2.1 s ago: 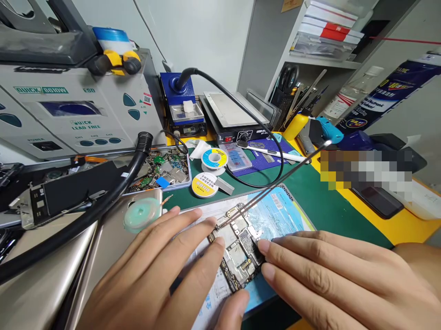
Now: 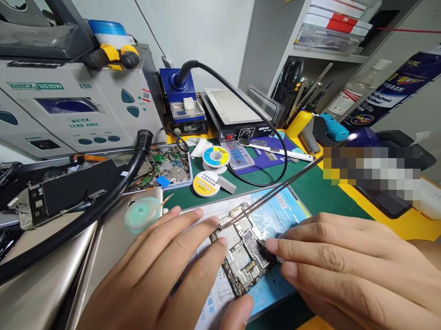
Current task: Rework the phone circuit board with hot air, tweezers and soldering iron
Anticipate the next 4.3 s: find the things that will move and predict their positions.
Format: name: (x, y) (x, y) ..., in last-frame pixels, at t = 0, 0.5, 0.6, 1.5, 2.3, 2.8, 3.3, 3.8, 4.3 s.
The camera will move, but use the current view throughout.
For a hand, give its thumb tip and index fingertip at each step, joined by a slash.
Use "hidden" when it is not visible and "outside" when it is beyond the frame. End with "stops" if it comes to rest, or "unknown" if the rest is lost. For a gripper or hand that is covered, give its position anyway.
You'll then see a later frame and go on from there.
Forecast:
phone circuit board: (243, 251) (242, 252) (242, 252) (242, 252) (240, 250) (240, 249) (240, 250) (251, 255) (260, 258)
right hand: (301, 269)/(279, 270) (285, 287)/(279, 275) (283, 290)/(277, 277) (310, 306)/(271, 279) (307, 325)/(267, 279) outside/(261, 272) (319, 317)/(261, 265) outside/(297, 313) unknown

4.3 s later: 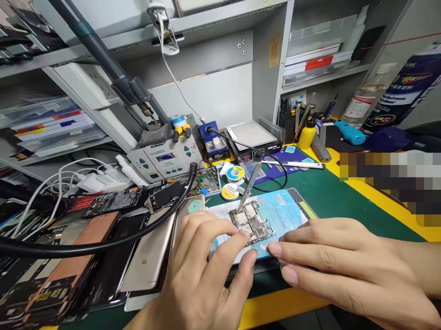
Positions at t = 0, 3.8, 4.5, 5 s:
gold-handled precision knife: hidden (287, 184) (261, 177) (262, 180)
right hand: (324, 291)/(281, 275) (264, 206)/(278, 212) (240, 203)/(271, 209) (244, 204)/(263, 209)

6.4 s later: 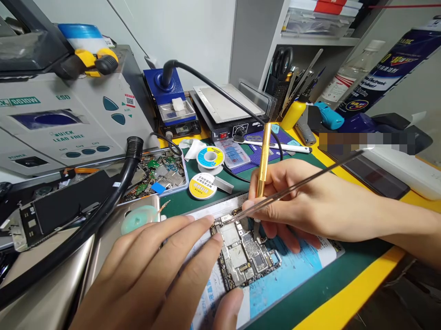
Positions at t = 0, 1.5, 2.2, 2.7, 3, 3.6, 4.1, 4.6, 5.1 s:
phone circuit board: (245, 249) (247, 250) (250, 250) (249, 251) (250, 251) (251, 252) (250, 242) (255, 252) (294, 286)
long metal tweezers: (295, 186) (295, 186) (295, 186) (295, 186) (295, 186) (295, 186) (295, 186) (263, 201) (258, 198)
gold-handled precision knife: (263, 176) (258, 180) (261, 179) (258, 181) (258, 181) (259, 180) (285, 160) (323, 156) (346, 159)
left hand: (223, 272)/(221, 245) (223, 271)/(223, 245) (222, 268)/(225, 241) (216, 274)/(225, 242) (219, 275)/(226, 240) (219, 278)/(227, 244) (232, 272)/(236, 228) (217, 273)/(232, 236) (265, 221)/(246, 218)
right hand: (236, 227)/(258, 219) (236, 232)/(257, 218) (236, 231)/(262, 219) (241, 231)/(259, 220) (245, 232)/(259, 222) (247, 235)/(267, 223) (259, 215)/(279, 204) (288, 220)/(288, 201) (317, 229)/(301, 206)

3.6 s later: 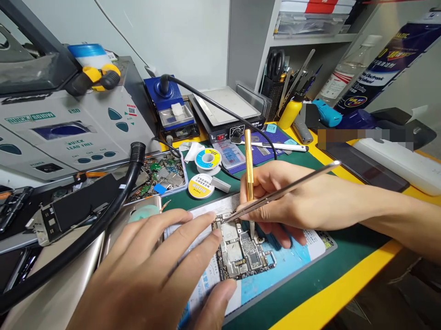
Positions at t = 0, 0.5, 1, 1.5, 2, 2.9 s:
phone circuit board: (243, 246) (242, 237) (243, 245) (271, 271) stops
long metal tweezers: (281, 192) (281, 192) (257, 201) (252, 198) (190, 135) hidden
gold-handled precision knife: (249, 180) (270, 161) (303, 157) (324, 159) (319, 159) (320, 160)
left hand: (214, 269)/(221, 238) (226, 264)/(230, 224) (211, 264)/(225, 231) (253, 217)/(238, 215) (219, 186)/(197, 190) (214, 189)/(205, 173)
right hand: (237, 230)/(257, 219) (244, 211)/(266, 202) (264, 214)/(275, 199) (287, 222)/(287, 203) (283, 217)/(286, 202) (288, 214)/(285, 199)

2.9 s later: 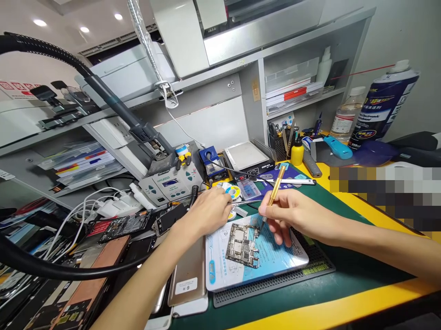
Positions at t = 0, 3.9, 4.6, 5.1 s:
phone circuit board: (243, 245) (231, 233) stops
gold-handled precision knife: (274, 192) (266, 219) (259, 200) (278, 223)
left hand: (235, 214)/(230, 203) (224, 256)/(230, 237) (228, 253)/(232, 241) (227, 252)/(229, 238)
right hand: (249, 217)/(266, 216) (270, 227)/(249, 220) (259, 212)/(248, 204) (259, 236)/(270, 239)

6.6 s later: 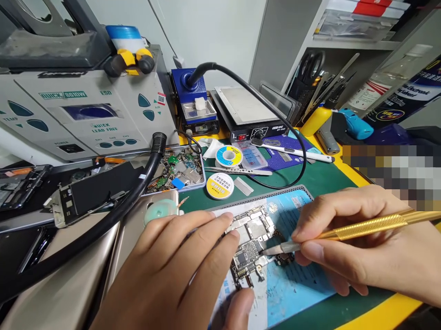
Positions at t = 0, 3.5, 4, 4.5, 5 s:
gold-handled precision knife: (355, 230) (302, 246) stops
right hand: (300, 276)/(304, 258) (303, 279)/(270, 258) (310, 261)/(268, 254) (310, 267)/(270, 256) (291, 316)/(271, 260)

